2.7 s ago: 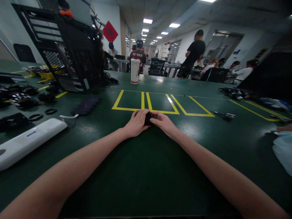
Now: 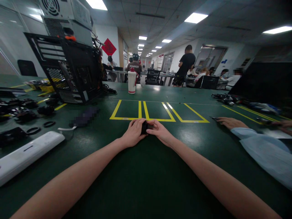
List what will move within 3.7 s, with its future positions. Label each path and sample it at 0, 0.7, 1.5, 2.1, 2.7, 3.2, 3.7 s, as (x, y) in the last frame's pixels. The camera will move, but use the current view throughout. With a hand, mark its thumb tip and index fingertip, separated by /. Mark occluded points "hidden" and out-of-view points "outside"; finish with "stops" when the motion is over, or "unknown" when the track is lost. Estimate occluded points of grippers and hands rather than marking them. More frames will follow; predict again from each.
right hand: (148, 131)/(148, 124) (149, 127)/(149, 123) (147, 129)/(146, 122) (148, 130)/(147, 123) (148, 131)/(148, 120) (151, 128)/(153, 128) (151, 127)/(151, 122)

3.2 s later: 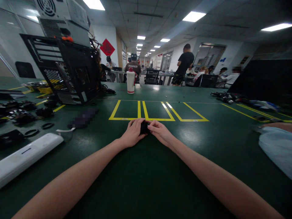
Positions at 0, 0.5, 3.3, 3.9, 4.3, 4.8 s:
small black cylindrical part: (144, 127) (143, 126) hidden (144, 122) (143, 121) (141, 127)
right hand: (150, 127)/(152, 128) (150, 127)/(150, 122) (162, 166)/(159, 164) (147, 124)/(145, 120) (147, 123)/(145, 118) (148, 126)/(146, 121)

